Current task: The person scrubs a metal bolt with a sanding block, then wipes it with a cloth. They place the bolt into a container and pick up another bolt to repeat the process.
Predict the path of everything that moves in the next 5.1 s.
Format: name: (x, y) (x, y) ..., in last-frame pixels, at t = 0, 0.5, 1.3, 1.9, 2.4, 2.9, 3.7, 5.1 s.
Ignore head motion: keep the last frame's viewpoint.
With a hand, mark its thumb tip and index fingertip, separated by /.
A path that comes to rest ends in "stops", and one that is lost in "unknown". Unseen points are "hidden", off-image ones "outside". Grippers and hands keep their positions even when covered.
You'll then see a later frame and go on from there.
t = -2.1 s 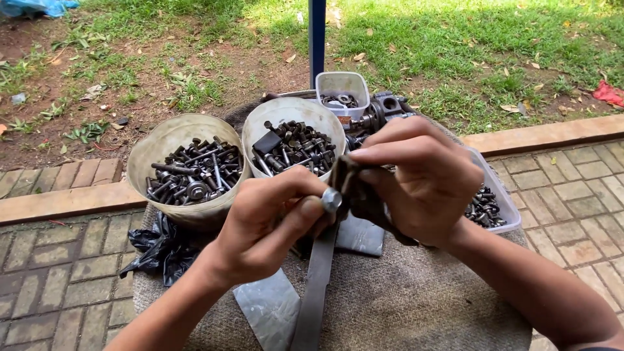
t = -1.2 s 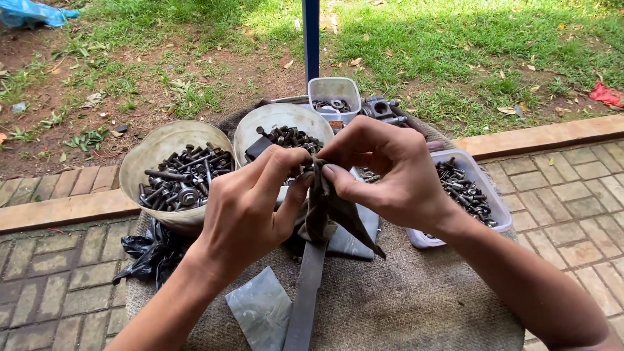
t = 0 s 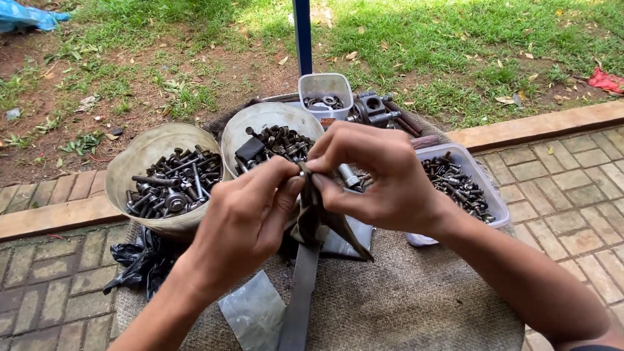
dark olive cloth: (317, 214) (308, 211) (312, 212) (324, 182) (311, 191) (310, 194) (302, 190) (122, 169)
shiny silver bolt: hidden hidden hidden (289, 168) (284, 170) (291, 168) (299, 179) (301, 250)
wire brush with grey handle: (301, 291) (301, 291) (301, 291) (301, 291) (301, 291) (301, 291) (301, 291) (251, 317)
left hand: (298, 183)/(297, 183) (293, 175)/(294, 193) (299, 191)/(292, 206) (280, 171)/(284, 191) (273, 175)/(277, 181) (282, 174)/(288, 165) (290, 178)/(290, 177) (122, 171)/(102, 183)
right hand: (315, 179)/(323, 178) (308, 183)/(315, 180) (313, 186)/(318, 180) (344, 140)/(345, 131) (327, 151)/(326, 137) (324, 153)/(326, 135) (328, 166)/(307, 148) (317, 257)/(316, 230)

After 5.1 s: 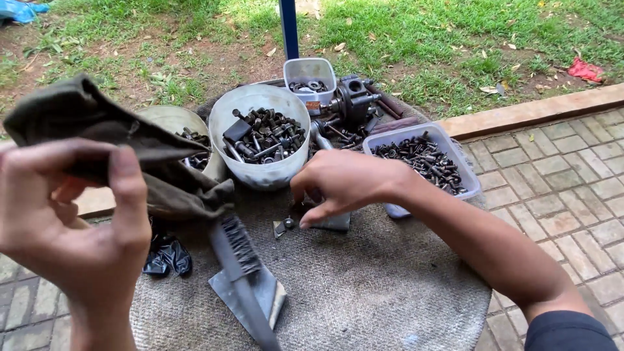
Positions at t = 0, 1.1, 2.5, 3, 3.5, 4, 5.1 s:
dark olive cloth: (117, 141) (130, 200) (147, 244) stops
wire brush with grey handle: (242, 278) (234, 297) (299, 268) stops
left hand: (118, 142)/(99, 153) (136, 193)/(109, 201) (273, 240)/(308, 217) (316, 244)/(326, 209) (345, 213)/(344, 210) (344, 204)/(336, 206) (334, 201)/(329, 200)
right hand: (304, 229)/(302, 206) (280, 291)/(228, 307) (374, 245)/(373, 230) (396, 200)/(386, 157) (408, 180)/(408, 178) (398, 149)/(401, 144) (429, 133)/(434, 121)

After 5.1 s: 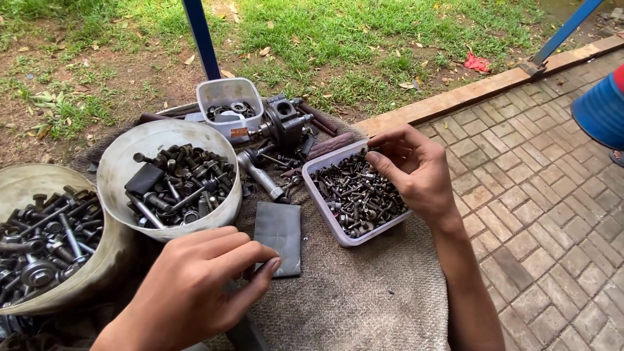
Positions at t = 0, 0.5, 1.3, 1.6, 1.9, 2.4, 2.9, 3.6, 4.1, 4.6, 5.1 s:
folded grey sandpaper with tan backing: hidden hidden hidden hidden (233, 308) (251, 304) (252, 311) (229, 291) (235, 286) stops
small dark bolt: hidden hidden (368, 148) (368, 151) (371, 151) (347, 156) (230, 256) (237, 247) (236, 261) (236, 273) (235, 285)
left hand: (277, 265)/(270, 264) (285, 279)/(270, 285) unknown
right hand: (369, 159)/(371, 145) (365, 161)/(363, 155) (376, 146)/(373, 138) (374, 150)/(371, 142) (374, 153)/(376, 139) (348, 164)/(349, 144) (225, 265)/(225, 251) (232, 261)/(235, 246) (247, 306)/(230, 305) (239, 306)/(233, 298) (237, 300)/(233, 290)

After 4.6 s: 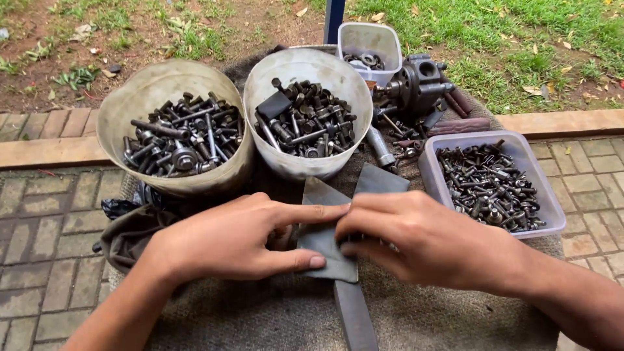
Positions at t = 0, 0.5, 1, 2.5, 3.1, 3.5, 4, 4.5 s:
folded grey sandpaper with tan backing: (327, 234) (324, 234) (317, 238) (318, 234) stops
small dark bolt: (350, 220) (342, 231) (339, 255) (338, 274) (337, 257) (336, 253) (339, 269) (346, 270)
left hand: (321, 262)/(349, 212) (316, 259)/(342, 209) (319, 272)/(343, 217) (316, 263)/(361, 214) (316, 266)/(357, 231) (316, 265)/(359, 217) stops
right hand: (344, 252)/(340, 243) (340, 246)/(340, 235) (340, 254)/(338, 246) (342, 267)/(338, 261) (338, 263)/(330, 252) (335, 261)/(342, 247) (336, 267)/(338, 257) (340, 272)/(340, 261)

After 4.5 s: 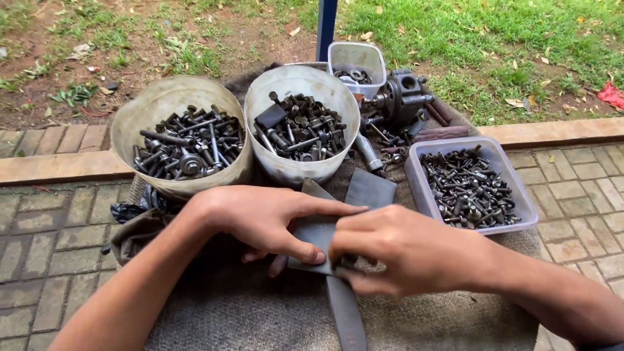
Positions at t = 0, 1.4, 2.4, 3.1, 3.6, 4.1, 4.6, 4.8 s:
small dark bolt: (343, 262) (346, 257) (347, 269) (335, 252) (333, 253) (336, 267) (335, 256) (334, 264)

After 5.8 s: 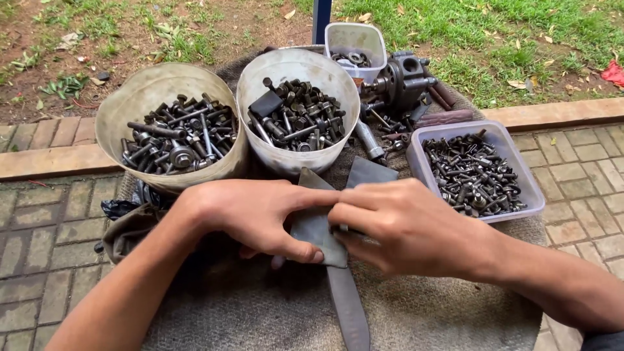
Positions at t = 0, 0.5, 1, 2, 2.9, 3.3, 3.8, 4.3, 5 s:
small dark bolt: (341, 228) (339, 238) (343, 255) hidden (342, 252) (340, 255) (348, 246) (340, 253) (343, 229)
left hand: (316, 261)/(358, 208) (319, 262)/(354, 215) (318, 262)/(359, 200) (320, 263)/(359, 202) (320, 262)/(362, 199) (320, 262)/(361, 199) (318, 264)/(360, 209) (319, 264)/(360, 205) (319, 263)/(344, 221)
right hand: (338, 248)/(340, 238) (338, 249)/(337, 240) (344, 256)/(348, 247) (346, 260)/(345, 247) (338, 261)/(346, 250) (343, 260)/(335, 253) (340, 252)/(345, 241) (336, 254)/(332, 245) (337, 244)/(337, 236)

